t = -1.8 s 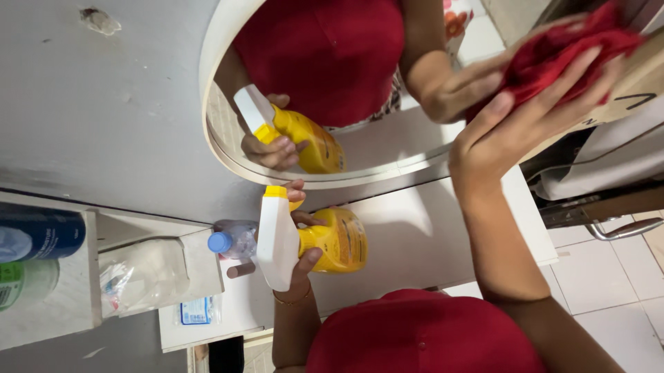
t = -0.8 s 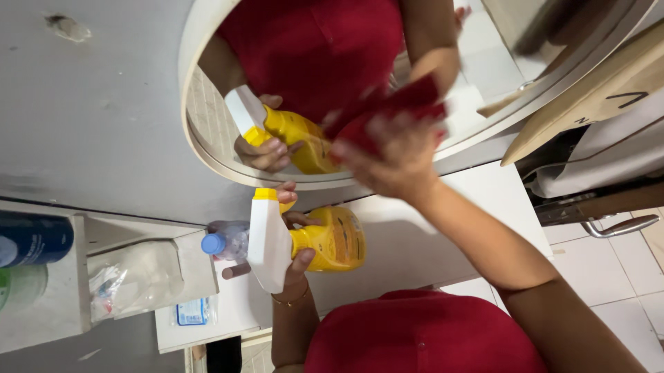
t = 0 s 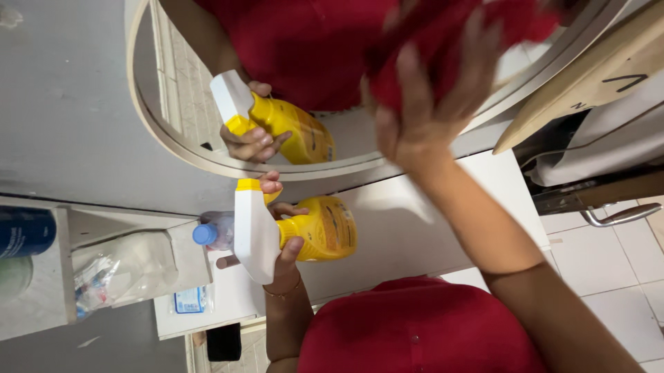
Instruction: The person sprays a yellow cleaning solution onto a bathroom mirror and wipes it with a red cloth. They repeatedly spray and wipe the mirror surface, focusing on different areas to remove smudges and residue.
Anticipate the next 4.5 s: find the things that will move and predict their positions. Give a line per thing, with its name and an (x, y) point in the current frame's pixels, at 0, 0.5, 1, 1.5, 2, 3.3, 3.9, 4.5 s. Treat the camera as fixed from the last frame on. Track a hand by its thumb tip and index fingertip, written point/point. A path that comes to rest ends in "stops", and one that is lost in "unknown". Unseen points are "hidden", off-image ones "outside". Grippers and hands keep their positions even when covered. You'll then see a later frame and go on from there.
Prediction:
yellow spray bottle with white head: (294, 230) (295, 229) (295, 226) (295, 225) (297, 222) (324, 226) (329, 225) (364, 225)
red cloth: (456, 57) (517, 62) (537, 63) (551, 61) (525, 104) (374, 170) (413, 166) (411, 171)
left hand: (301, 238)/(265, 187) (306, 237)/(272, 186) (307, 240)/(273, 185) (310, 241)/(274, 186) (311, 238)/(276, 182) (338, 233)/(318, 180) (347, 231)/(328, 182) (387, 228)/(366, 182)
right hand: (380, 99)/(411, 54) (448, 111)/(514, 52) (472, 99)/(557, 58) (478, 100)/(571, 71) (508, 121)/(531, 88) (373, 197)/(372, 166) (416, 180)/(408, 156) (416, 190)/(408, 162)

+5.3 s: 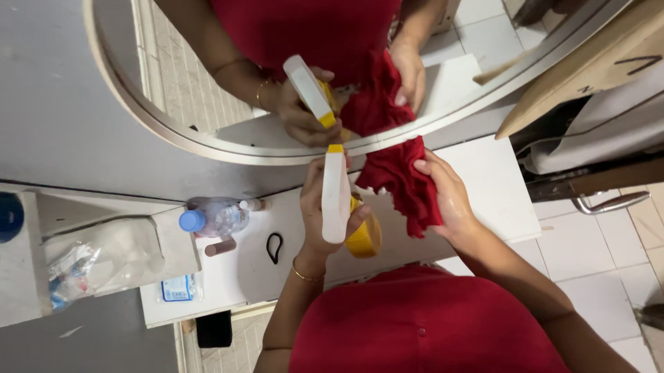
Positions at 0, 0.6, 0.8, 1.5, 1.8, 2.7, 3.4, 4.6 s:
yellow spray bottle with white head: (347, 207) (347, 208) (351, 208) (348, 214) (347, 218) (352, 212) (360, 210) (360, 201)
red cloth: (405, 181) (464, 162) (462, 165) (402, 202) (428, 191) (490, 160) (426, 181) (547, 149)
left hand: (371, 206)/(348, 158) (373, 208)/(350, 163) (377, 209)/(355, 163) (380, 212)/(348, 162) (377, 216)/(347, 172) (379, 207)/(350, 165) (387, 203)/(357, 166) (389, 195)/(356, 156)
right hand: (421, 165)/(403, 146) (480, 142)/(456, 114) (478, 145)/(456, 118) (435, 157)/(418, 154) (434, 162)/(417, 150) (519, 139)/(524, 110) (446, 160)/(425, 149) (579, 124)/(560, 118)

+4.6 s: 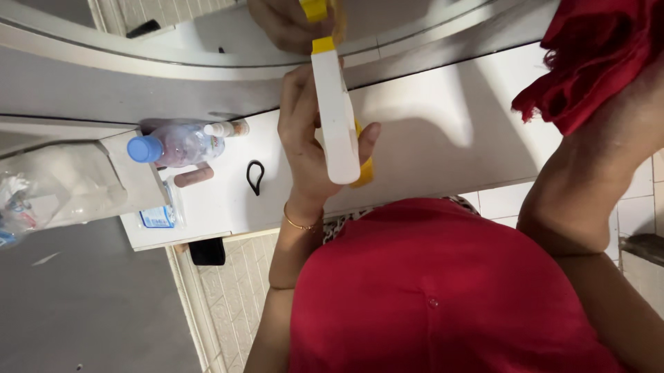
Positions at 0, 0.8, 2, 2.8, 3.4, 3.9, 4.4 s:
yellow spray bottle with white head: (342, 130) (370, 120) (384, 124) (371, 119) (348, 137) (268, 138) (205, 143)
red cloth: (591, 67) (488, 71) (510, 43) outside hidden hidden hidden
left hand: (380, 124)/(339, 67) (405, 121)/(370, 59) (417, 123)/(386, 56) (409, 113)/(379, 43) (386, 127)/(355, 65) (310, 126)/(276, 41) (243, 124)/(188, 44)
right hand: (648, 29)/(622, 20) (538, 38)/(547, 26) (543, 34)/outside outside unknown

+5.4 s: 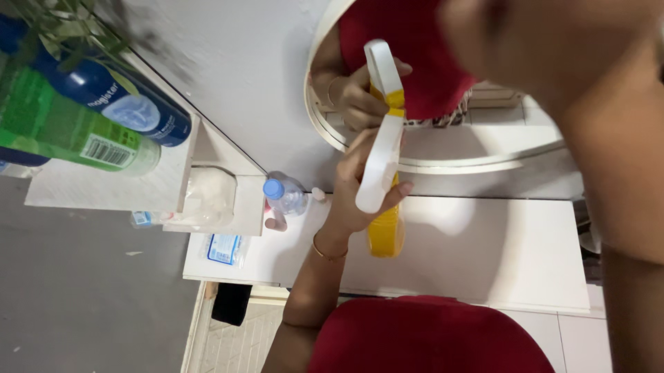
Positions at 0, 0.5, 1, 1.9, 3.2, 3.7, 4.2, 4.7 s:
yellow spray bottle with white head: (382, 186) (385, 190) (385, 204) (397, 205) (346, 168) (353, 169) (374, 175) (377, 195)
red cloth: hidden (368, 23) (487, 46) hidden (444, 105) (431, 136) (424, 209) (401, 219)
left hand: (412, 186)/(401, 136) (418, 200)/(407, 147) (414, 212)/(400, 161) (422, 216)/(404, 163) (393, 179)/(380, 94) (387, 183)/(381, 99) (402, 197)/(389, 122) (404, 211)/(402, 156)
right hand: (454, 10)/(463, 17) (433, 22)/(441, 25) (365, 60)/(370, 54) unknown

